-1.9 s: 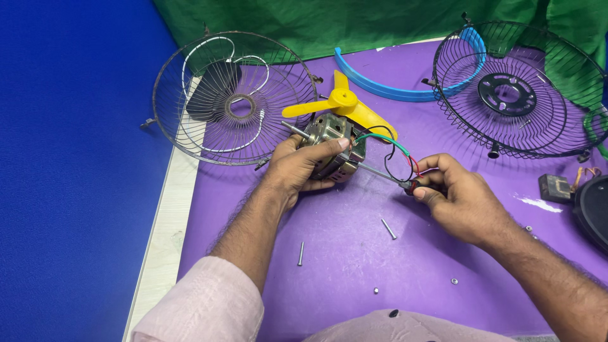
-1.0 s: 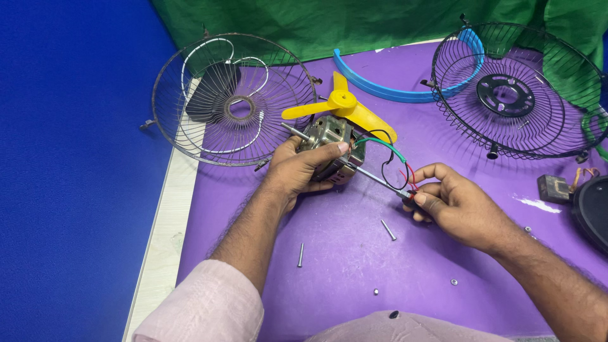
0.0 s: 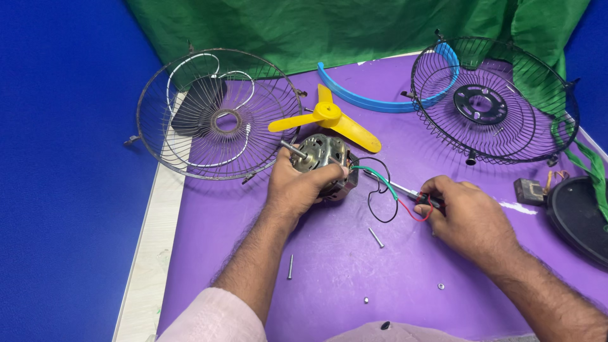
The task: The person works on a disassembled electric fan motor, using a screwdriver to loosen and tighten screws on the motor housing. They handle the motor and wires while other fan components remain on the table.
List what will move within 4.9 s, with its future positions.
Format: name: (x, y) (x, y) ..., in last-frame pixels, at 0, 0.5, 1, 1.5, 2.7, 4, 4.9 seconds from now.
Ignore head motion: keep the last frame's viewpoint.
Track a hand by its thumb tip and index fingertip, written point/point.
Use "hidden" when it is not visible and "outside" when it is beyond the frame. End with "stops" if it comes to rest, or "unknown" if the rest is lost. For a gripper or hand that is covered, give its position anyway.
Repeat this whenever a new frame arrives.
metal fan motor with wires: (324, 166) (327, 169) (335, 166) (320, 182) (327, 188) (307, 186) (303, 189)
red and black screwdriver: (424, 199) (422, 201) (438, 182) (440, 182) (431, 189) stops
long silver bolt: (376, 237) (376, 237) (376, 237) (376, 237) hidden (374, 226) (362, 200)
left hand: (343, 173)/(311, 148) (348, 179)/(313, 148) (355, 180)/(315, 146) (337, 213)/(297, 154) (346, 222)/(310, 154) (322, 220)/(297, 154) (307, 225)/(296, 156)
right hand: (415, 210)/(428, 197) (414, 221)/(441, 213) (449, 213)/(456, 198) (438, 210)/(444, 190) (360, 219)/(353, 194) (380, 235)/(381, 232) (352, 194)/(352, 181)

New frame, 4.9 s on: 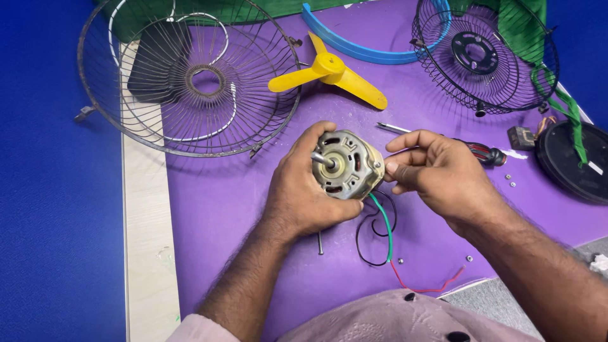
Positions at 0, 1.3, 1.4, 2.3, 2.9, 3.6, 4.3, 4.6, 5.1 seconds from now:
metal fan motor with wires: (346, 165) (357, 169) (354, 169) (357, 172) (345, 165) (342, 164) (346, 164) (348, 160) (351, 157)
long silver bolt: (320, 243) (308, 228) (309, 222) (317, 209) stops
left hand: (356, 206)/(331, 128) (312, 239)/(307, 242) (317, 234)/(310, 235) (420, 196)/(415, 193) (371, 194)/(364, 200) (353, 195)/(357, 189) (360, 175)/(355, 193) (363, 173)/(353, 197) (365, 172)/(361, 194)
right hand: (392, 166)/(388, 152) (398, 165)/(393, 169) (398, 161)/(393, 166) (397, 176)/(390, 171) (380, 181)/(376, 186) (378, 183)/(378, 189) (503, 187)/(516, 181) (511, 185)/(506, 181) (515, 190)/(510, 181)

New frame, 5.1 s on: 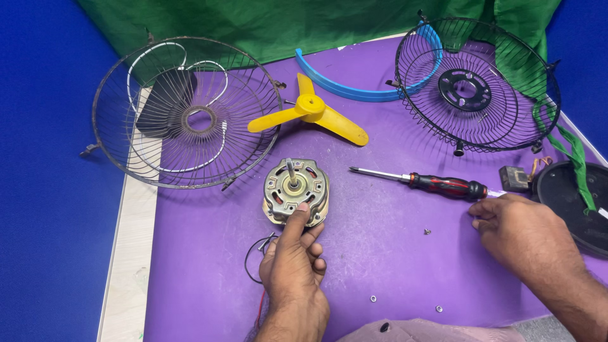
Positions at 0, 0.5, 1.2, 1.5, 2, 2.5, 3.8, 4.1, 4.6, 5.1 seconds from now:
metal fan motor with wires: (296, 192) (294, 192) (302, 190) (293, 186) (304, 192) (307, 181) stops
left hand: (306, 207)/(308, 228) (303, 207)/(303, 222) (310, 201)/(313, 210) (302, 199)/(306, 208) (312, 202)/(316, 209) (312, 194)/(314, 207) (314, 196)/(317, 208) stops
right hand: (478, 228)/(476, 217) (490, 228)/(483, 219) (355, 197)/(349, 188) (325, 200)/(324, 192) (331, 200)/(325, 191) (336, 222)/(333, 214) (328, 202)/(334, 198) stops

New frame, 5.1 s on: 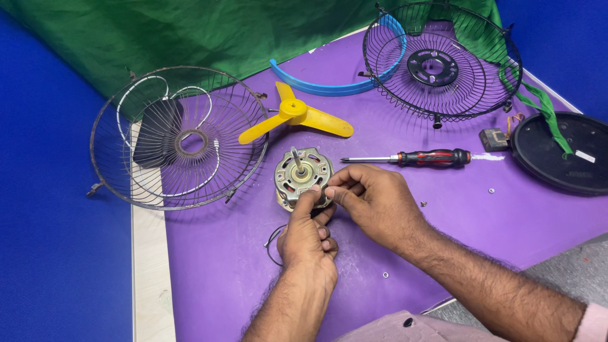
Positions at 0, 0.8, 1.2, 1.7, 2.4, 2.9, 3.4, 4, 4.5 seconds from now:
right hand: (332, 193)/(334, 188) (332, 193)/(332, 187) (336, 188)/(337, 183) (333, 189)/(335, 184) (327, 192)/(329, 187) (331, 195)/(334, 191) (336, 187)/(336, 183) (344, 181)/(341, 180) (335, 192)/(335, 191)

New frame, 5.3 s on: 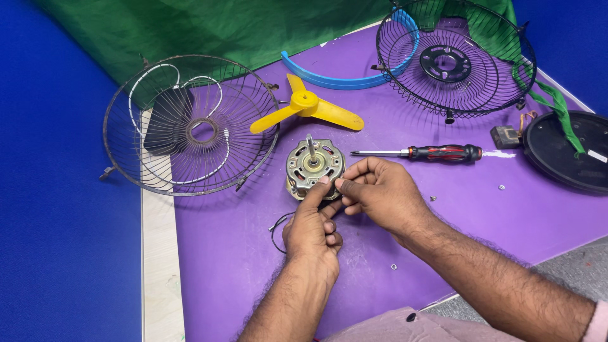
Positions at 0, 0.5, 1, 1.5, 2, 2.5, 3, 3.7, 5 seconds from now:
small silver nut: hidden hidden hidden hidden hidden hidden hidden (338, 167) (339, 184)
right hand: (341, 182)/(343, 182) (339, 184)/(343, 184) (340, 185)/(343, 184) (336, 184)/(340, 183) (330, 188)/(333, 188) (332, 189)/(334, 190) (340, 181)/(340, 182) (346, 174)/(346, 165) (342, 185)/(344, 176)

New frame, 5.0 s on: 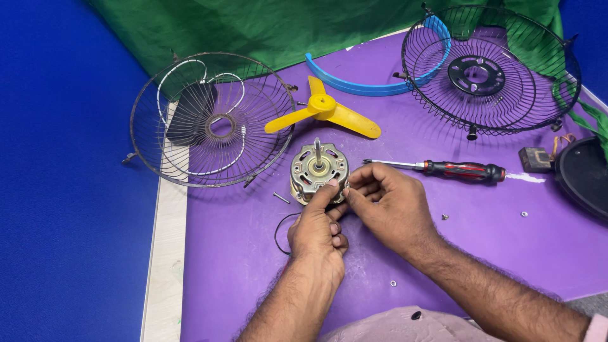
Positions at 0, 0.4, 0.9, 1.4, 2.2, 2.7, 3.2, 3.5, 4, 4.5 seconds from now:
right hand: (349, 192)/(351, 183) (346, 195)/(347, 184) (349, 197)/(347, 186) (346, 195)/(347, 186) (346, 194)/(346, 189) (349, 192)/(350, 176) (348, 194)/(353, 187) (347, 194)/(351, 186) (346, 196)/(348, 174) (342, 207)/(342, 181)

